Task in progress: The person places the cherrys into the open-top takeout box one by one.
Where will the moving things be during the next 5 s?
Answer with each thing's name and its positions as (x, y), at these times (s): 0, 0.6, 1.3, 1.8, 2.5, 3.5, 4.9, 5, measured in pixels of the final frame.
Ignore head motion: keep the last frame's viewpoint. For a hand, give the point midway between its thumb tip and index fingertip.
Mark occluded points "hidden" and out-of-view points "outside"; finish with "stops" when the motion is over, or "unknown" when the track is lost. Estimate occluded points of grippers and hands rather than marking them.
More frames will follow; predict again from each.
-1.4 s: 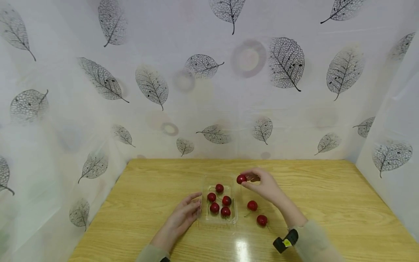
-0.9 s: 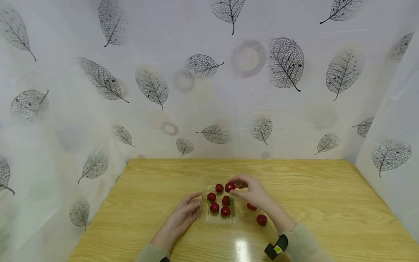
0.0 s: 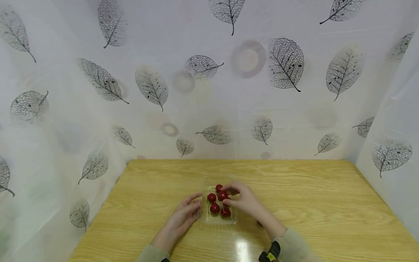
red cherry: (223, 195) (222, 198) (222, 201) (219, 204) stops
right hand: (222, 196) (221, 200) (220, 200) (221, 199) (228, 193) (244, 193) (249, 203) (249, 204)

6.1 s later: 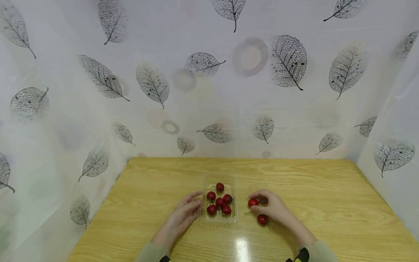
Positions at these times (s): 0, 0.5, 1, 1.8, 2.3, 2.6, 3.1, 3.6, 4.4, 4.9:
red cherry: (253, 203) (253, 201) (252, 195) (241, 186) (233, 187) (229, 189) (226, 192) (226, 194) (226, 198) (228, 200)
right hand: (250, 204) (250, 202) (249, 195) (239, 185) (231, 187) (228, 189) (223, 192) stops

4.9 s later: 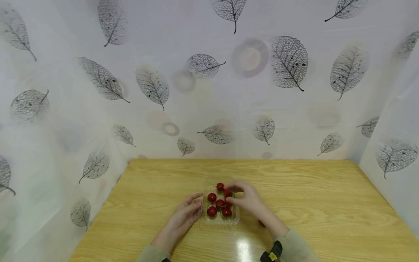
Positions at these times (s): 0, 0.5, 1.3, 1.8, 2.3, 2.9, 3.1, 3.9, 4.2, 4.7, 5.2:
red cherry: (261, 223) (261, 223) (261, 223) (261, 223) (261, 223) (261, 223) (263, 221) (263, 219) (263, 218) (263, 213) (260, 202)
right hand: (225, 194) (233, 191) (251, 194) (259, 200) (263, 208) (262, 215) (262, 217) (262, 220) (262, 219) (262, 214) (259, 202)

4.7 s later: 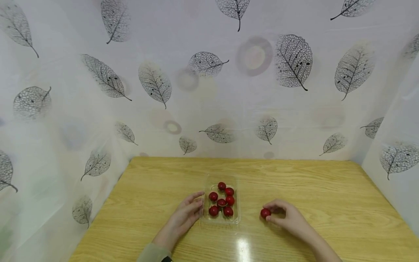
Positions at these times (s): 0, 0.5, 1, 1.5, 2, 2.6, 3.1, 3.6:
red cherry: (265, 213) (262, 202) (252, 190) (239, 183) (230, 185) (223, 190) (222, 194) (222, 196)
right hand: (264, 214) (261, 202) (251, 190) (239, 183) (228, 184) (222, 191) (221, 195) (221, 196)

